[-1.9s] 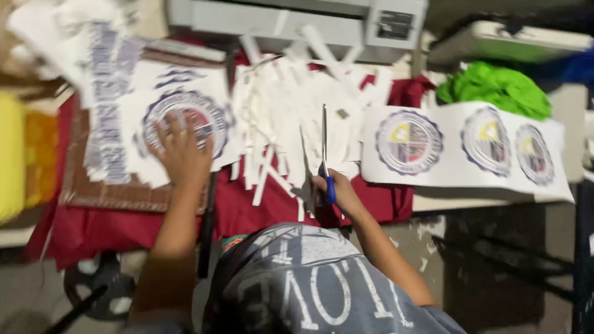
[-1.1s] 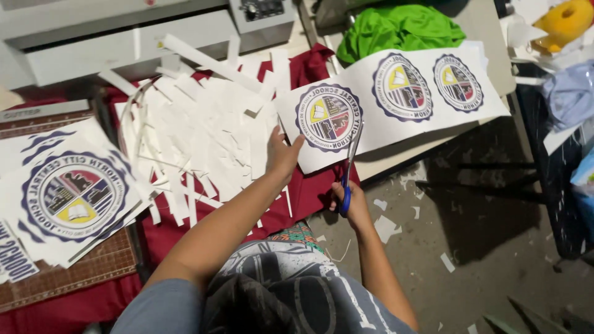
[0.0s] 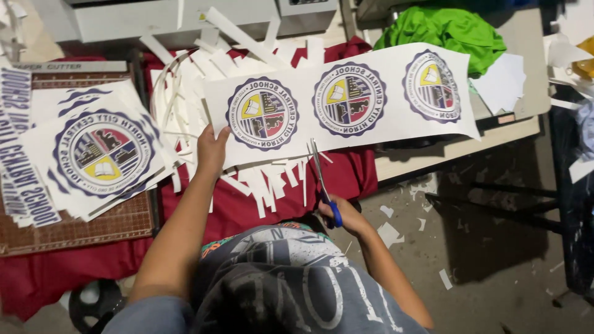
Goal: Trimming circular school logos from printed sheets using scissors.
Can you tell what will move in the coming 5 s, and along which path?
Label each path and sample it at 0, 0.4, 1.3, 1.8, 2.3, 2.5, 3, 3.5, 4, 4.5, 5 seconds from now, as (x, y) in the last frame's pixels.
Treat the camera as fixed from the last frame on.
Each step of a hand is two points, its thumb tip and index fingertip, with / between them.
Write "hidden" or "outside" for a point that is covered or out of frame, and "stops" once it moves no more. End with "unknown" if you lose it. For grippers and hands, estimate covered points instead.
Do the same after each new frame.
blue-handled scissors: (325, 193) (322, 199) (321, 188) (324, 192) (327, 205) (321, 195) (322, 194) (321, 190) (319, 179) (325, 166) (326, 157)
long sheet of printed logos: (343, 100) (344, 105) (349, 106) (353, 108) (352, 112) (352, 111) (353, 111) (350, 110) (351, 114) stops
left hand: (228, 129)/(229, 124) (228, 129)/(229, 123) (229, 129)/(231, 124) (232, 130)/(234, 126) (232, 132)/(235, 128) (232, 132)/(234, 129) (232, 133)/(234, 129) (233, 134)/(236, 131) (236, 136)/(238, 132) (237, 137)/(239, 134) (238, 139)/(241, 137)
right hand: (320, 205)/(321, 210) (326, 210)/(322, 221) (326, 197)/(318, 210) (328, 201)/(319, 213) (335, 212)/(324, 224) (330, 203)/(319, 215) (331, 203)/(317, 212) (321, 199)/(320, 211) (316, 181)/(318, 194) (316, 164)/(316, 176) (320, 148)/(314, 164)

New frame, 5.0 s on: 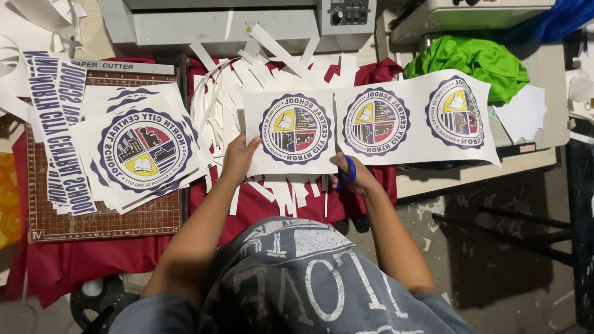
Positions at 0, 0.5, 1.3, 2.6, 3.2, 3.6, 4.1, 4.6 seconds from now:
blue-handled scissors: (343, 162) (342, 154) (345, 133) (314, 172) (315, 171) (317, 170) (322, 166) (331, 165)
long sheet of printed logos: (373, 122) (373, 124) (412, 128) stops
square single-logo paper: hidden hidden (290, 115) (243, 79) (248, 78) (251, 79) (271, 94) (285, 107)
left hand: (259, 139)/(261, 137) (260, 139)/(262, 136) (276, 162)/(272, 146) (206, 113)/(211, 116) (210, 117)/(213, 123) (213, 117)/(217, 120) (226, 124)/(229, 128) (237, 132)/(241, 129)
right hand: (338, 153)/(330, 168) (335, 143)/(326, 156) (324, 143)/(324, 132) (327, 201)/(302, 191) (329, 200)/(305, 189) (314, 193)/(310, 192) (319, 186)/(314, 187) (326, 178)/(319, 181)

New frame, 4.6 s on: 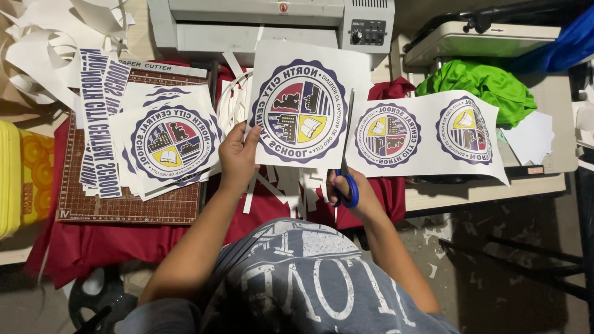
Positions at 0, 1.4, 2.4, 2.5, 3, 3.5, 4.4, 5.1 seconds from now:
blue-handled scissors: (344, 167) (350, 164) (373, 128) (368, 132) (350, 150) (322, 181) (317, 175) (323, 169)
square single-logo paper: (304, 109) (304, 126) (304, 107) (301, 109) (279, 102) (263, 128) (264, 104) (278, 106)
left hand: (258, 129)/(262, 127) (264, 140)/(266, 135) (272, 153)/(269, 143) (296, 167)/(295, 165) (284, 141)/(286, 151) (271, 152)/(274, 151) (277, 137)/(286, 135) (286, 144)/(295, 143)
right hand: (339, 178)/(331, 182) (344, 158)/(330, 164) (347, 141)/(354, 139) (344, 143)/(352, 140) (331, 161)/(336, 164) (311, 192)/(313, 197) (318, 192)/(310, 198) (317, 181)/(314, 188)

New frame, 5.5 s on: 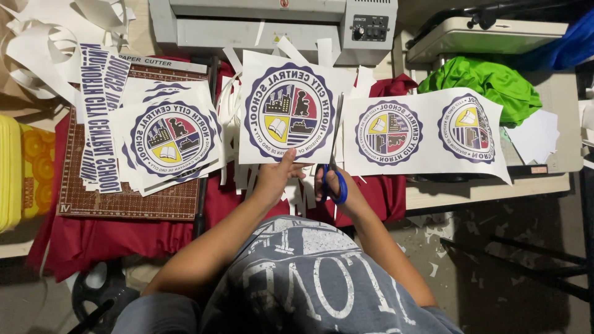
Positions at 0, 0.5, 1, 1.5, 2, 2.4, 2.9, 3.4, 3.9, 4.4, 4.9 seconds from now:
blue-handled scissors: (332, 163) (339, 160) (343, 155) (345, 160) (323, 174) (323, 170) (324, 164) (326, 167) (335, 177) (339, 181) (358, 142)
square single-logo paper: (289, 111) (296, 116) (302, 123) (291, 121) (262, 97) (268, 100) (279, 108) (282, 111) (293, 122) (297, 131) (294, 169)
left hand: (291, 150)/(300, 149) (295, 155)/(302, 153) (297, 160)/(304, 155) (262, 142)/(255, 151) (233, 113)/(226, 131) (238, 116)/(230, 134) (244, 120)/(241, 134) (249, 121)/(250, 130) (256, 127)/(259, 132) (262, 133)/(266, 136) (265, 151)/(269, 151)
right hand: (330, 172)/(318, 179) (338, 166)/(324, 174) (342, 160)/(326, 167) (340, 169)/(335, 179) (330, 195)/(315, 194) (322, 187)/(316, 191) (330, 181)/(317, 188) (317, 177)/(318, 185) (322, 173)/(321, 185) (325, 170)/(321, 172) (345, 159)/(338, 156)

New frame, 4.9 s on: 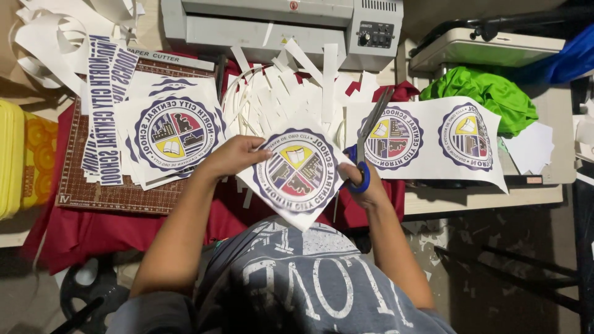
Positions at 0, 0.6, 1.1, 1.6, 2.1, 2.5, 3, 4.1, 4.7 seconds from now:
blue-handled scissors: (361, 147) (360, 146) (324, 180) (324, 176) (331, 169) (336, 173) (339, 174) (271, 112) (219, 89)
square single-logo paper: (297, 171) (305, 117) (272, 89) (278, 94) (290, 107) (297, 114) (302, 125) (216, 151) (176, 127)
left hand: (269, 152)/(273, 153) (302, 147)/(306, 141) (273, 123)/(279, 118) (280, 128)/(287, 125) (287, 141)/(292, 136) (289, 146)/(299, 153) (292, 157)/(302, 166) (200, 160)/(199, 145) (201, 130)/(181, 108)
right hand: (348, 163)/(340, 160) (337, 156)/(341, 149) (328, 207)/(310, 193) (321, 194)/(315, 197) (332, 187)/(319, 189) (339, 182)/(322, 186) (344, 176)/(326, 187) (257, 131)/(266, 125) (221, 108)/(223, 97)

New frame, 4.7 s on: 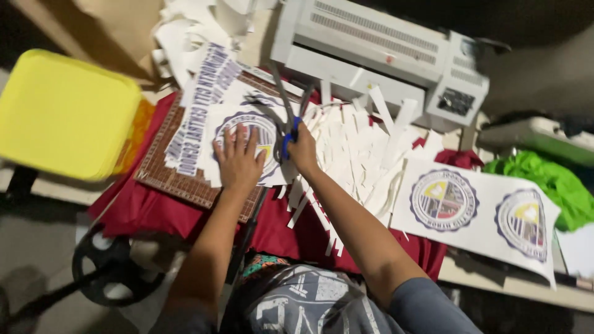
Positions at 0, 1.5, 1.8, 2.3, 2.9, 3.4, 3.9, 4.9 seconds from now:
blue-handled scissors: (292, 121) (462, 261) (414, 249) (391, 274) (382, 252) (384, 247) (394, 246) (406, 242)
long sheet of printed logos: (478, 212) (484, 220) (436, 202) (415, 179) (411, 180) (412, 189) (418, 197) (412, 202)
square single-logo paper: (249, 147) (241, 161) stops
left hand: (266, 154)/(255, 130) (390, 200)/(378, 191) (352, 179)/(351, 177) (331, 165)/(332, 167) (325, 166)/(326, 165) (328, 169)/(329, 166) (333, 176)/(333, 174) (330, 181)/(331, 179)
right hand: (289, 138)/(294, 128) (434, 250)/(438, 246) (395, 255)/(396, 252) (395, 292)/(376, 286) (378, 263)/(370, 268) (384, 250)/(370, 255) (396, 240)/(375, 246) (397, 228)/(383, 229)

